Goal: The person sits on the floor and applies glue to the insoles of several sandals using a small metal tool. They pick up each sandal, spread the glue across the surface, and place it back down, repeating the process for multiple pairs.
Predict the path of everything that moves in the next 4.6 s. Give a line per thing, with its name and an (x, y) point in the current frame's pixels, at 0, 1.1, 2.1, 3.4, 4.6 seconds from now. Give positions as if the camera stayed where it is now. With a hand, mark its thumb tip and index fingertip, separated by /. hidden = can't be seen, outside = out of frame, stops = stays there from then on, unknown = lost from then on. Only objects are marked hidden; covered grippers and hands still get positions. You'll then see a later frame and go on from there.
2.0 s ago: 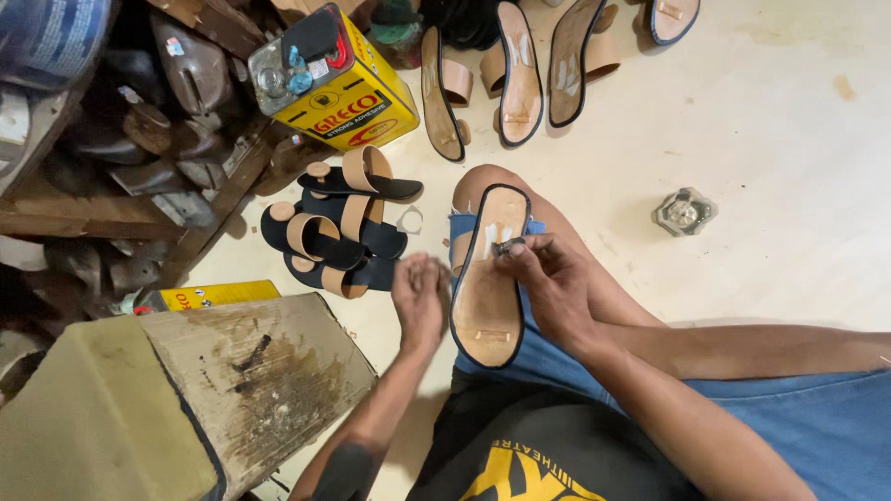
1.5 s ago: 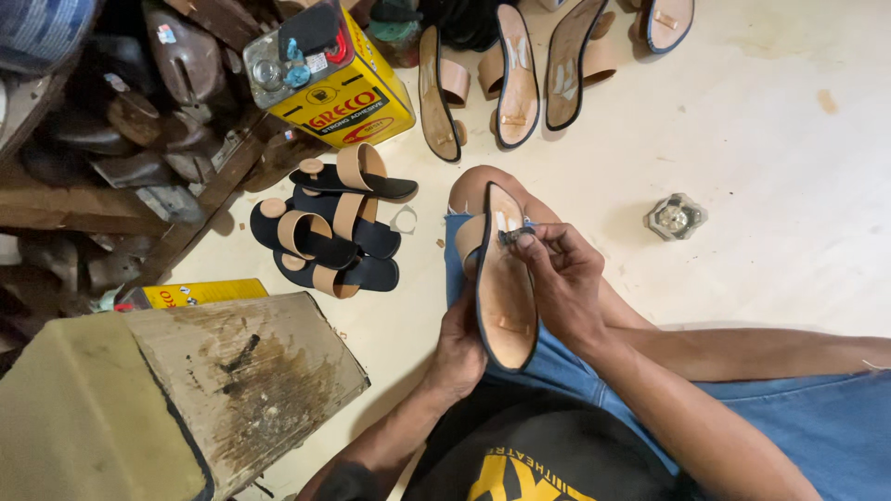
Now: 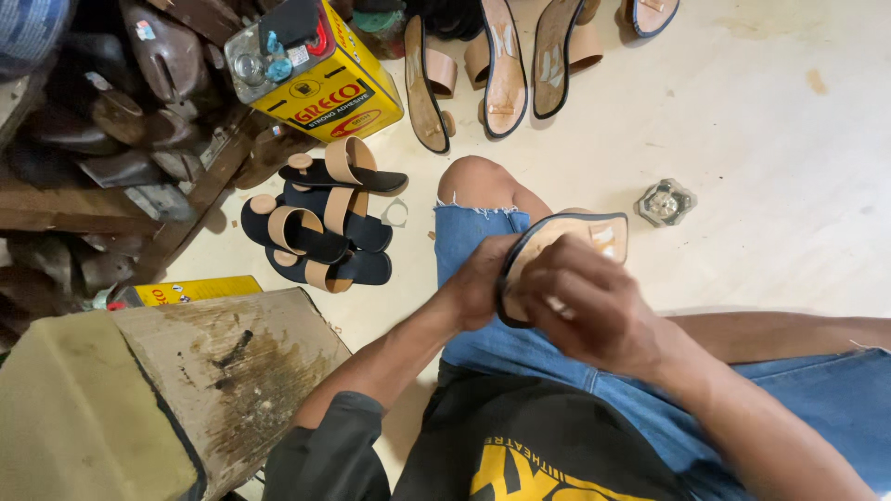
black sandal with tan strap and tan underside: (560, 248) (529, 265) (566, 280) (580, 287) (608, 232)
small metal glue applicator: hidden (540, 216) (547, 247) (578, 209) (663, 162)
left hand: (536, 257)/(542, 260) (526, 291)/(540, 247) (554, 246)/(562, 247) (583, 190)/(592, 206) (575, 251)/(591, 183)
right hand: (515, 283)/(517, 292) (557, 214)/(559, 213) (571, 260)/(563, 264) (591, 210)/(599, 209) (680, 161)/(678, 169)

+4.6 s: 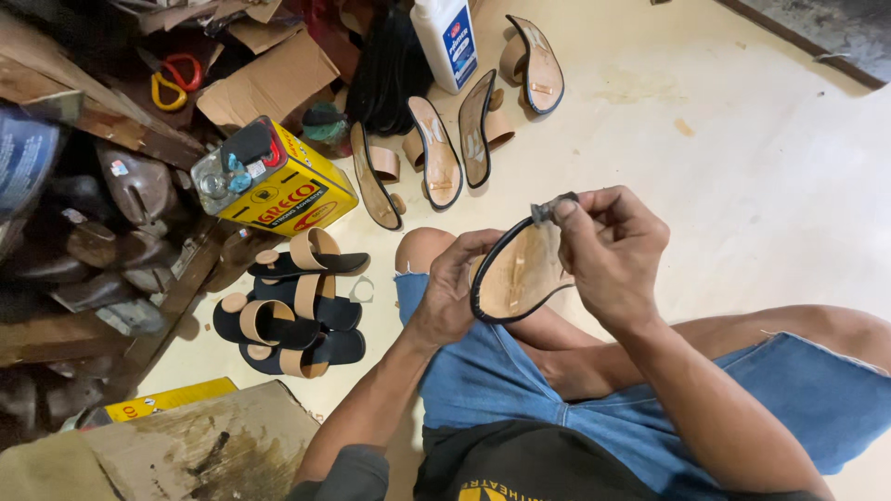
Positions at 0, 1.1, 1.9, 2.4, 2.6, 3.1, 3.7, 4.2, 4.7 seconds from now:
black sandal with tan strap and tan underside: (523, 271) (510, 267) (466, 264) (465, 250) (460, 246) (464, 185) (574, 31) (589, 21) (602, 30)
small metal glue applicator: (551, 210) (533, 251) (533, 254) (519, 259) (530, 245) (676, 214) (622, 214) (609, 223) (608, 222)
left hand: (499, 292)/(503, 235) (463, 272)/(477, 242) (383, 277)/(411, 235) (380, 277)/(400, 237) (377, 276)/(395, 236) (418, 234)/(420, 203) (566, 58)/(568, 44) (612, 66)/(607, 66) (592, 88)/(620, 82)
right hand: (563, 207)/(564, 213) (546, 256)/(547, 255) (551, 251)/(553, 250) (535, 261)/(538, 263) (549, 254)/(553, 255) (687, 218)/(691, 234) (632, 214)/(634, 224) (622, 227)/(625, 234) (621, 225)/(625, 237)

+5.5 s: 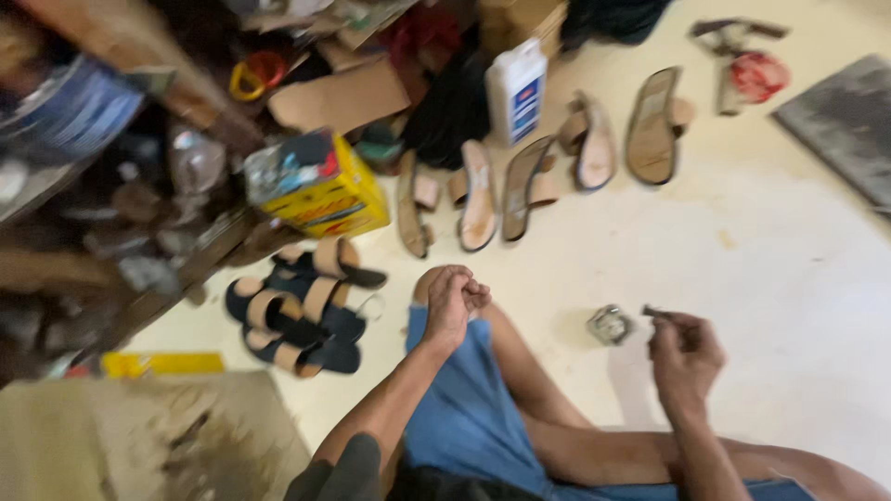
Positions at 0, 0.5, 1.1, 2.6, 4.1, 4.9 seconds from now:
black sandal with tan strap and tan underside: (330, 264) (330, 264) (331, 278) (537, 362) (539, 379) (573, 347)
small metal glue applicator: (656, 313) (647, 332) (649, 329) (577, 332) (560, 354) (536, 370)
left hand: (469, 282)/(471, 281) (314, 350)/(330, 360) (326, 276)/(311, 259) (523, 328)/(547, 337) (515, 353)/(546, 336) (537, 328)/(540, 328)
right hand: (657, 326)/(661, 330) (653, 336)/(653, 329) (658, 329)/(662, 326) (588, 333)/(593, 329) (569, 351)/(569, 351) (548, 367)/(546, 372)

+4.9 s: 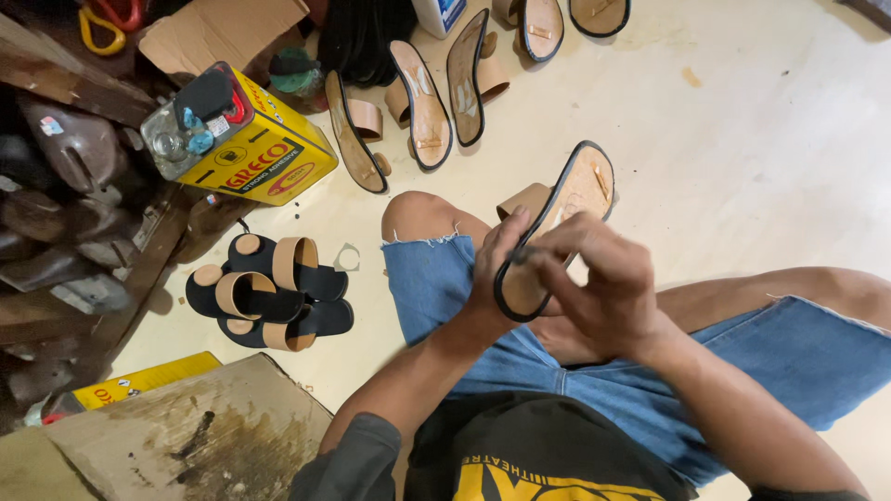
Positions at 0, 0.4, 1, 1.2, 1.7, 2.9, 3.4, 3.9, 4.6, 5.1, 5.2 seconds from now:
black sandal with tan strap and tan underside: (557, 227) (563, 228) (538, 231) (544, 240) (552, 255) (546, 292) (538, 298) (530, 277) (454, 278) (453, 292) (455, 286)
small metal glue applicator: (522, 255) (508, 268) (583, 197) (556, 172) (517, 213) (539, 192) (541, 197) (514, 295) (457, 260) (452, 253) (456, 247)
left hand: (515, 217)/(519, 219) (557, 242)/(526, 200) (526, 261)/(526, 234) (533, 261)/(538, 257) (522, 266)/(540, 241) (515, 272)/(526, 224) (521, 256)/(532, 223) (510, 232)/(515, 211) (426, 234)/(426, 222) (447, 354)/(435, 302) (450, 343)/(439, 292)
right hand: (534, 247)/(532, 253) (522, 258)/(513, 266) (592, 196)/(594, 201) (574, 168)/(573, 170) (538, 198)/(533, 193) (553, 211)/(543, 211) (552, 209)/(542, 214) (526, 282)/(521, 291) (461, 254)/(461, 253) (460, 248)/(461, 251) (465, 241)/(465, 245)

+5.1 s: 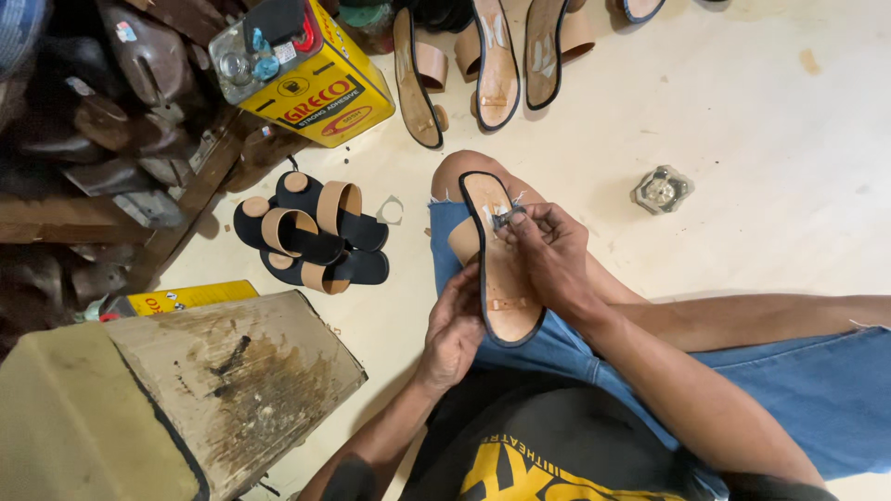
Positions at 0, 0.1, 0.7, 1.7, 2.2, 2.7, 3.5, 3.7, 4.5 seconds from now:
black sandal with tan strap and tan underside: (500, 259) (503, 254) (536, 217) (605, 204) (582, 254) (601, 232) (591, 274) (590, 287) (588, 285)
small metal glue applicator: (505, 218) (511, 213) (537, 210) (550, 234) (553, 258) (616, 230) (544, 247) (544, 247) hidden
left hand: (483, 320)/(479, 267) (489, 310)/(485, 257) (496, 257)/(513, 236) (567, 197)/(606, 187) (585, 212)/(588, 228) (577, 195)/(594, 191) (579, 177)/(598, 178) (589, 199)/(589, 200) (599, 179)/(611, 197)
right hand: (515, 215)/(515, 218) (522, 208)/(520, 213) (538, 225)/(538, 225) (570, 223)/(569, 239) (591, 262)/(570, 260) (629, 239)/(629, 235) (568, 234)/(562, 234) (580, 250)/(559, 248) (568, 287)/(559, 298)

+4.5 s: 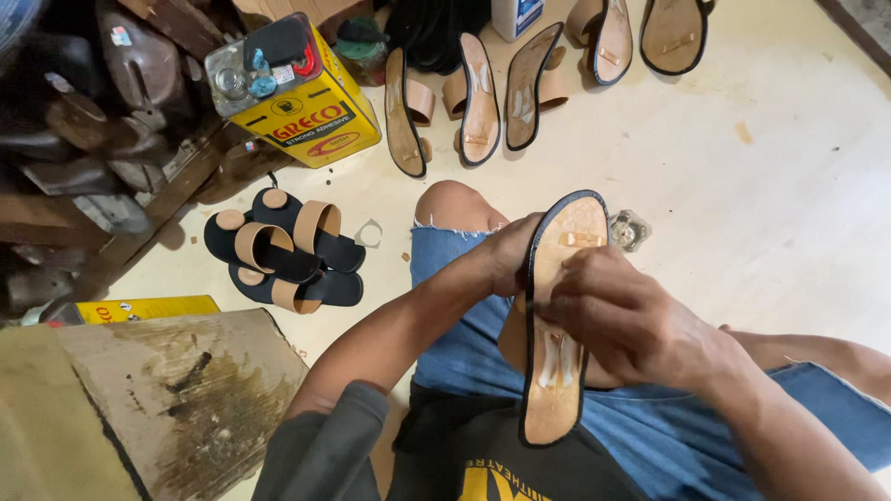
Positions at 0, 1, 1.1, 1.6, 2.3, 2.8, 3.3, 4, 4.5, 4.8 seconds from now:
black sandal with tan strap and tan underside: (560, 315) (585, 281) (588, 279) (598, 263) (552, 206) (559, 205) (564, 235) (531, 217) (531, 214) (500, 176)
small metal glue applicator: hidden (593, 242) (613, 219) (621, 219) (626, 245) (698, 228) (613, 234) (639, 217) (622, 215) (731, 211)
left hand: (573, 217)/(583, 235) (588, 241)/(609, 238) (589, 247)/(611, 238) (585, 265)/(585, 231) (451, 220)/(481, 183) (453, 215)/(483, 181) (468, 214)/(499, 180) (430, 218)/(464, 182) (450, 210)/(469, 179) (437, 183)/(459, 156)
right hand: (555, 306)/(545, 316) (617, 227)/(622, 234) (621, 226)/(625, 230) (640, 227)/(640, 230) (636, 250)/(641, 248) (719, 233)/(717, 236) (637, 217)/(639, 219) (633, 228)/(634, 228) (632, 221)/(635, 220) (739, 213)/(741, 216)

